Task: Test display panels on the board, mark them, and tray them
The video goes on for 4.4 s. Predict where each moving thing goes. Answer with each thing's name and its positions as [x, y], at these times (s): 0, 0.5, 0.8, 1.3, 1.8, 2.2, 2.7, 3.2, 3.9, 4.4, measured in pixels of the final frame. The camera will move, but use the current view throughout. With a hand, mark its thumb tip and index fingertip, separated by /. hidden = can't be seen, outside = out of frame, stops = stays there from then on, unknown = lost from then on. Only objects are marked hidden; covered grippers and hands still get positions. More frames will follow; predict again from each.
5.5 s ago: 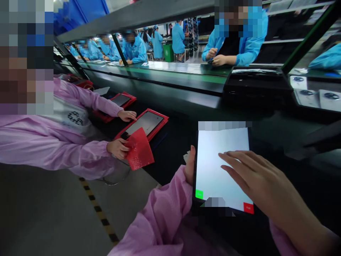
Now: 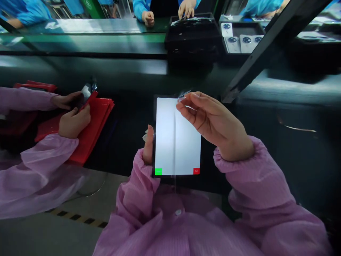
display panel: [178, 137] [176, 135] [175, 135] [173, 135] [173, 134] [174, 134] [173, 135] [169, 132] [222, 127] [217, 123]
clear protective film: [181, 139] [181, 136] [175, 135] [204, 144] [198, 137] hidden hidden hidden hidden hidden
right hand: [197, 92]/[179, 97] [196, 100]/[195, 101] [197, 114]/[190, 103] [220, 108]/[222, 106] [213, 106]/[214, 103] [188, 102]/[191, 81] [165, 134]/[161, 129] [183, 115]/[184, 100] [227, 106]/[223, 91] [224, 106]/[221, 104]

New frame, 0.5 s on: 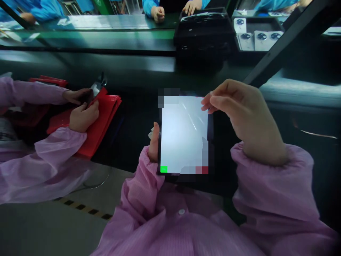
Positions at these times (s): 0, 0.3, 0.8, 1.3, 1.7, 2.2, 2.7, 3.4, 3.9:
display panel: [184, 135] [183, 134] [181, 134] [181, 133] [181, 133] [180, 134] [177, 131] [233, 128] [227, 124]
clear protective film: [191, 135] [184, 134] [213, 144] [207, 138] hidden hidden hidden hidden hidden
right hand: [210, 99]/[207, 100] [210, 114]/[202, 101] [233, 108]/[235, 107] [225, 106]/[226, 102] [200, 101]/[203, 79] [174, 133]/[168, 128] [193, 114]/[193, 99] [240, 107]/[236, 90] [237, 106]/[232, 104]

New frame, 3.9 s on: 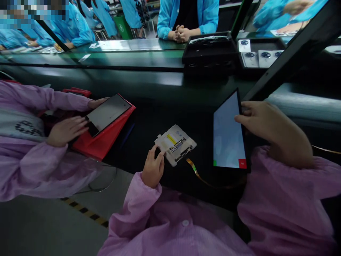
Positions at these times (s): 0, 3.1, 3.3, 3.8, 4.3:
display panel: [229, 134] [202, 130] stops
gold flex cable: [205, 183] [222, 155] [222, 154] hidden hidden
right hand: [237, 118]/[234, 115] [200, 156]/[205, 155] [200, 157]/[205, 156] [200, 159]/[214, 151] [204, 154]/[207, 149]

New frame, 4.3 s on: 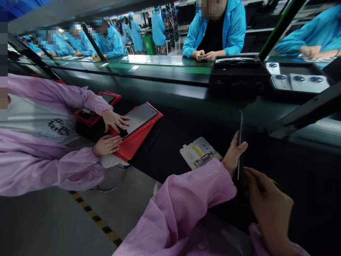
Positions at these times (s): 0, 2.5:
display panel: [240, 148] [249, 139]
left hand: [247, 143]/[240, 132] [226, 130]/[239, 115]
right hand: [245, 175]/[244, 169] [251, 153]/[242, 144]

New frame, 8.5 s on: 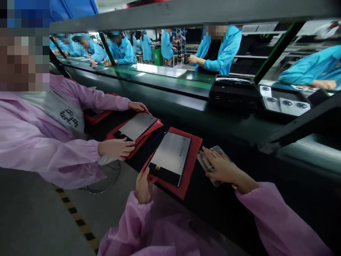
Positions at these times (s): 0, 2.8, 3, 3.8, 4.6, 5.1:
blue pen: hidden outside outside [202, 187] [172, 166] [170, 166]
right hand: [207, 173]/[203, 148] outside outside [190, 171]/[187, 182] [160, 159]/[166, 168] [159, 160]/[165, 169]

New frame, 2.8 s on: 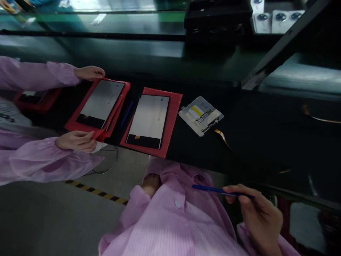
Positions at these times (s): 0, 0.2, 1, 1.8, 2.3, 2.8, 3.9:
blue pen: [221, 191] [209, 189] [184, 139] [155, 130] [153, 131] [156, 124] [169, 162]
right hand: [232, 193]/[227, 187] [226, 188]/[219, 182] [167, 128]/[170, 140] [139, 127]/[150, 134] [139, 128]/[150, 135] [139, 124]/[150, 131] [149, 165]/[149, 157]

